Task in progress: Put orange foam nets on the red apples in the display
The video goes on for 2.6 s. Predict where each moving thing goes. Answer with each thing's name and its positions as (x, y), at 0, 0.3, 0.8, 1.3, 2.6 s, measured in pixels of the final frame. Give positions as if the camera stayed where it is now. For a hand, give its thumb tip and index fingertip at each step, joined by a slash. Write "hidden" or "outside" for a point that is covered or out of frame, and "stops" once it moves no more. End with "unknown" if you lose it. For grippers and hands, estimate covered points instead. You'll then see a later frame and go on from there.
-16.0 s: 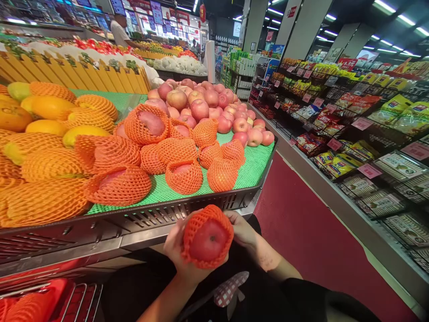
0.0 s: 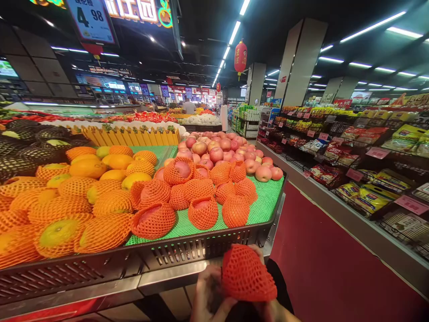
red apple in orange foam net: (247, 275) (241, 281) (241, 287) (239, 287) hidden
left hand: (229, 291)/(221, 278) (218, 286)/(223, 286) (217, 280)/(217, 284) (234, 320)/(221, 265) unknown
right hand: (272, 311)/(248, 250) (262, 288)/(242, 253) unknown

